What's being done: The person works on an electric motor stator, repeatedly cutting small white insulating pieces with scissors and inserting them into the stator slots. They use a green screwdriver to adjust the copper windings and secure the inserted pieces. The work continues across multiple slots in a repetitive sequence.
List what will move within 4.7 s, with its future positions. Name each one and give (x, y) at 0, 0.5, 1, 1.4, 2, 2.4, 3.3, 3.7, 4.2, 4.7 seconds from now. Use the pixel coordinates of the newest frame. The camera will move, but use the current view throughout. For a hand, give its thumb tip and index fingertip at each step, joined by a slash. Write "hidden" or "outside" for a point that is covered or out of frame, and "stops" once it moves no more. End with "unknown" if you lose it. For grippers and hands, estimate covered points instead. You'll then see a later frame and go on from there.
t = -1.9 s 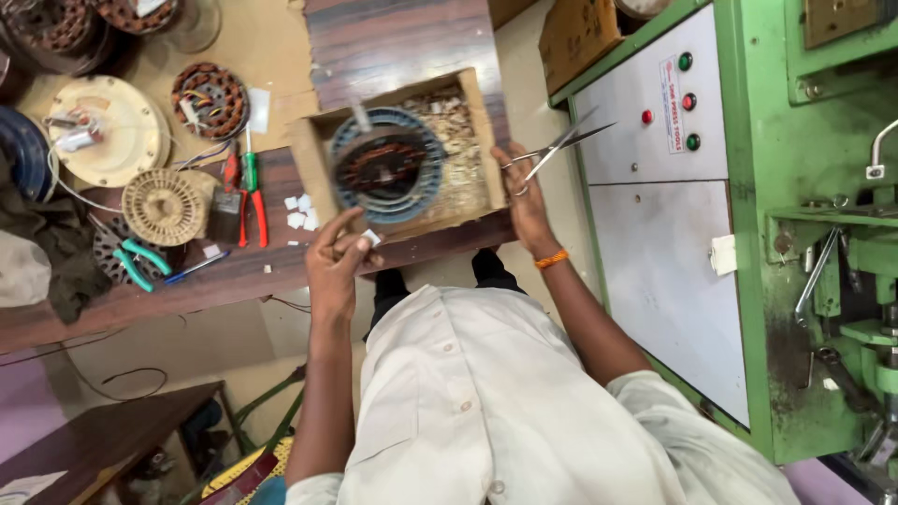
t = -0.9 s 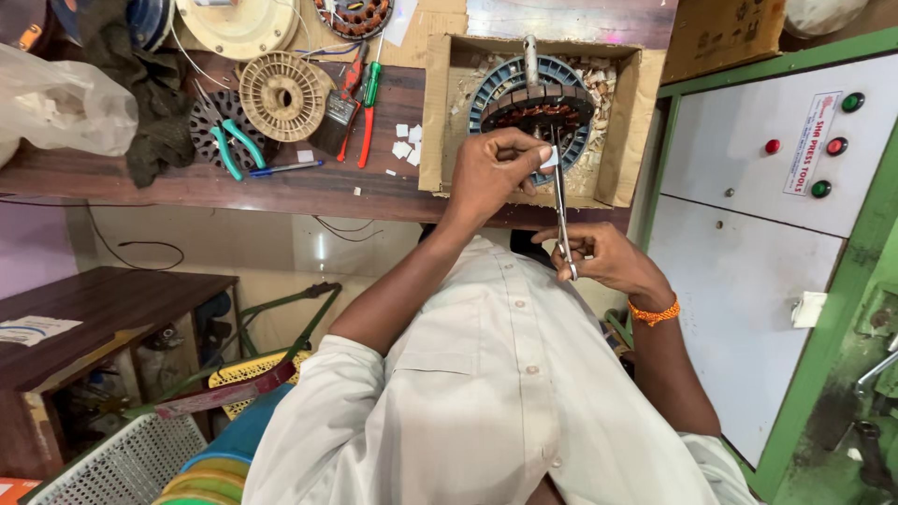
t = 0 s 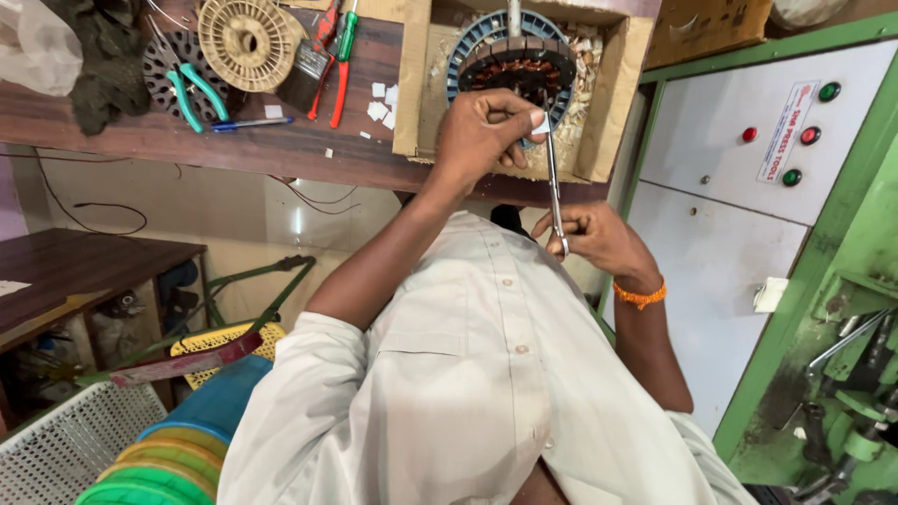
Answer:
metal scissors: (553, 180) (568, 157) (535, 163) (538, 161) (692, 50) outside (617, 1) stops
small white insulating piece: (540, 123) (515, 108) (527, 117) (527, 117) (484, 117) (462, 136) (512, 135) (509, 132) (494, 119) (521, 113)
left hand: (537, 113)/(537, 117) (515, 111)/(513, 88) (522, 110)/(523, 102) (526, 108)/(527, 103) (468, 121)/(473, 104) (452, 142)/(453, 132) (503, 134)/(503, 124) (499, 131)/(501, 125) (483, 124)/(478, 119) (515, 117)/(511, 103)
right hand: (546, 247)/(537, 234) (537, 238)/(527, 195) (520, 245)/(505, 197) (525, 240)/(517, 212) (667, 92)/(678, 72) outside (520, 136)/(524, 127) (513, 137)/(520, 129) (500, 120)/(499, 104) (528, 121)/(528, 108)

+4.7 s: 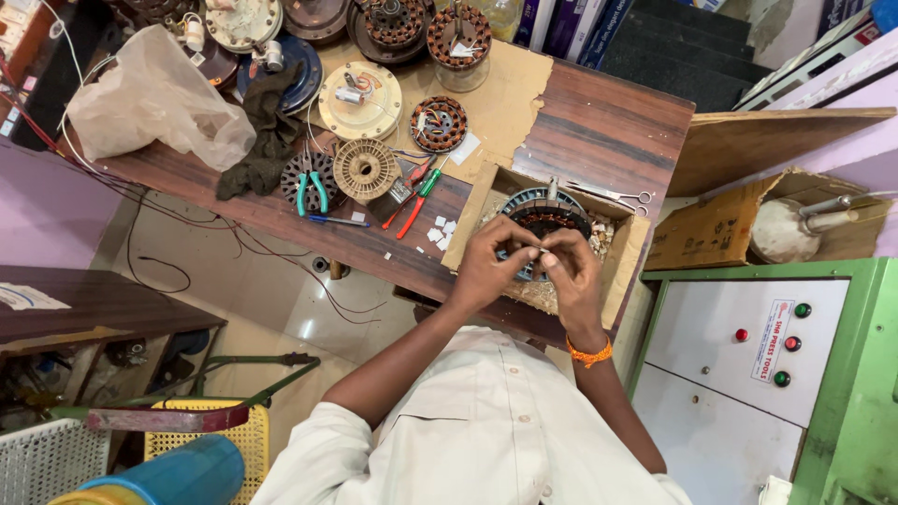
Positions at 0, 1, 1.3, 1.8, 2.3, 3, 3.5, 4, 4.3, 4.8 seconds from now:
copper-wound stator with shaft: (550, 223) (550, 223) (550, 223) (550, 223) (550, 223) (550, 223) (550, 223) (553, 232) (554, 231) (552, 252)
small white insulating piece: (542, 250) (540, 266) (531, 261) (535, 245) (539, 269) (545, 302) (598, 231) (610, 242) (637, 267) (655, 284)
left hand: (537, 252)/(536, 242) (537, 260)/(536, 258) (528, 258)/(527, 259) (524, 246)/(522, 241) (517, 240)/(529, 241) (539, 305)/(538, 294) (523, 245)/(527, 233) (536, 237)/(552, 203) (549, 244)/(535, 241) (535, 278)/(554, 231)
right hand: (546, 256)/(547, 248) (546, 266)/(551, 265) (538, 259)/(541, 257) (537, 244)/(534, 242) (578, 247)/(571, 244) (553, 303)/(552, 302) (603, 226)/(607, 231) (617, 244)/(619, 247) (642, 268)/(646, 271) (658, 286)/(660, 279)

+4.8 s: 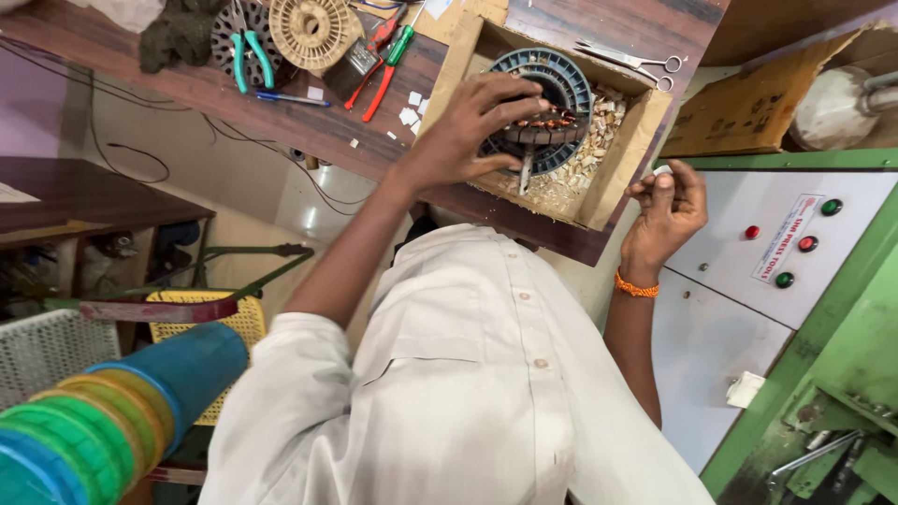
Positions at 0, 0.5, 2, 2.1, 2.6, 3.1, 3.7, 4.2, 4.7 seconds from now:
copper-wound stator with shaft: (536, 132) (547, 102) (539, 88) (533, 80) (534, 90) (539, 87) (547, 83) (545, 85) (553, 88)
small white insulating piece: (662, 171) (578, 138) (553, 115) (552, 113) (536, 119) (578, 109) (562, 95) stops
left hand: (516, 165)/(541, 102) (543, 110)/(558, 83) (540, 117)/(558, 48) (541, 106)/(555, 48) (533, 105)/(526, 89) (536, 108)/(529, 58) (550, 107)/(546, 52) (553, 107)/(553, 49) (560, 109)/(562, 52)
right hand: (665, 174)/(670, 165) (582, 138)/(585, 136) (555, 109)/(567, 110) (552, 110)/(564, 109) (538, 116)/(551, 116) (583, 108)/(592, 107) (571, 96)/(573, 93) (572, 90)/(574, 82) (574, 98)/(569, 94)

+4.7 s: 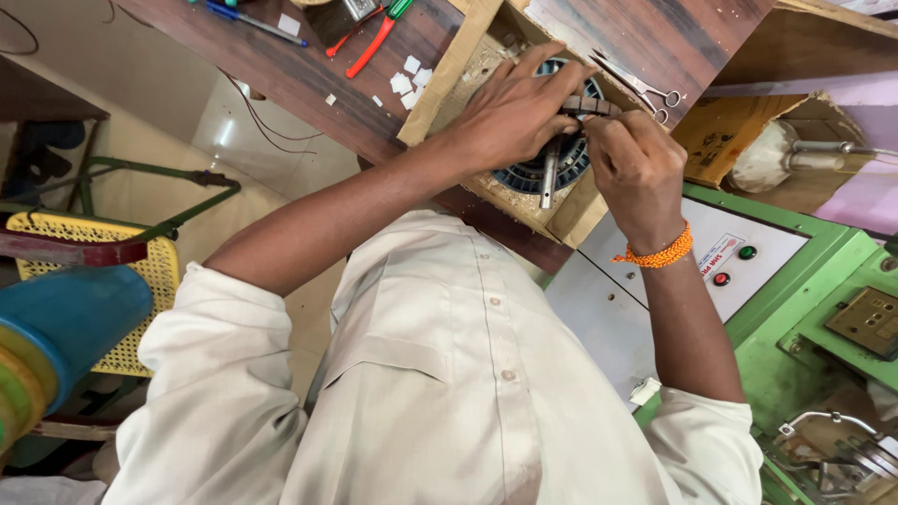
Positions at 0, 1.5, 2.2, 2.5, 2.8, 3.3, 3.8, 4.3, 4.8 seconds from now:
copper-wound stator with shaft: (572, 109) (571, 113) (598, 120) (598, 115) (568, 149) (544, 148) (549, 147) (545, 150) (538, 156)
left hand: (569, 128)/(588, 70) (565, 134)/(576, 97) (581, 138)/(587, 102) (580, 139)/(587, 102) (547, 162)/(581, 132) (545, 186)/(555, 132) (548, 171)/(545, 135) (545, 168)/(543, 136) (535, 171)/(539, 142)
right hand: (593, 128)/(592, 126) (590, 132)/(595, 127) (593, 140)/(591, 131) (599, 126)/(593, 120) (576, 163)/(595, 165) (543, 172)/(566, 140) (553, 168)/(566, 139) (557, 173)/(563, 142) (552, 183)/(564, 146)

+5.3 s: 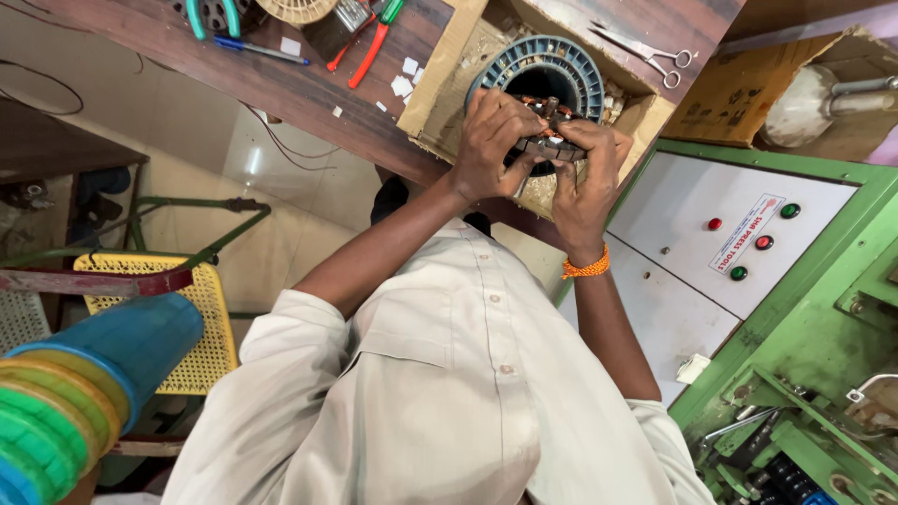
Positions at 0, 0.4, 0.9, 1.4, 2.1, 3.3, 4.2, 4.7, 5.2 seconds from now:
copper-wound stator with shaft: (547, 144) (552, 122) (543, 124) (568, 95) (548, 94) (553, 96) (550, 82) (545, 83) (542, 73)
green screwdriver: (393, 10) (393, 10) (393, 10) (393, 10) outside (678, 159) (647, 86) (630, 112) (663, 106)
left hand: (537, 154)/(539, 127) (535, 161)/(549, 129) (528, 146)/(548, 121) (545, 117)/(568, 85) (405, 2)/outside (547, 125)/(561, 82) (559, 111)/(577, 58) (558, 104)/(568, 70) (547, 97)/(554, 58)
right hand: (552, 151)/(565, 131) (587, 150)/(608, 117) (568, 167)/(591, 149) (609, 170)/(606, 160) (600, 188)/(595, 182) (668, 166)/(732, 118) (607, 80)/(714, 40) (601, 109)/(668, 80) (646, 94)/(720, 66)

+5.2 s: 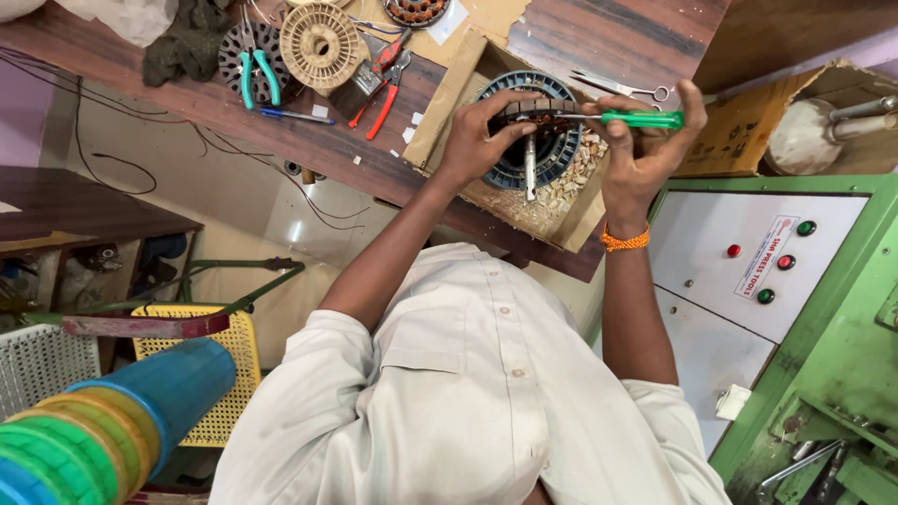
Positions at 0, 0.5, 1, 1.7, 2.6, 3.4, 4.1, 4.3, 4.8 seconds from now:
copper-wound stator with shaft: (533, 116) (542, 116) (535, 145) (529, 144) (535, 149) (544, 138) stops
green screwdriver: (629, 119) (585, 141) (632, 192) hidden hidden hidden hidden hidden hidden
small white insulating piece: hidden hidden hidden hidden hidden hidden (410, 145) (385, 162) (381, 165)
left hand: (533, 129)/(535, 96) (538, 130)/(539, 96) (524, 161)/(534, 130) (512, 160)/(538, 120) (530, 156)/(541, 118) (340, 133)/(344, 140) (415, 174)/(404, 143) (394, 196)/(380, 162) (404, 209)/(384, 166)
right hand: (616, 113)/(677, 83) (573, 142)/(605, 132) (622, 197)/(638, 180) (633, 149)/(628, 130) (538, 159)/(539, 114) (644, 279)/(635, 272) (605, 285)/(600, 281) (603, 291)/(596, 288) (626, 284)/(618, 280)

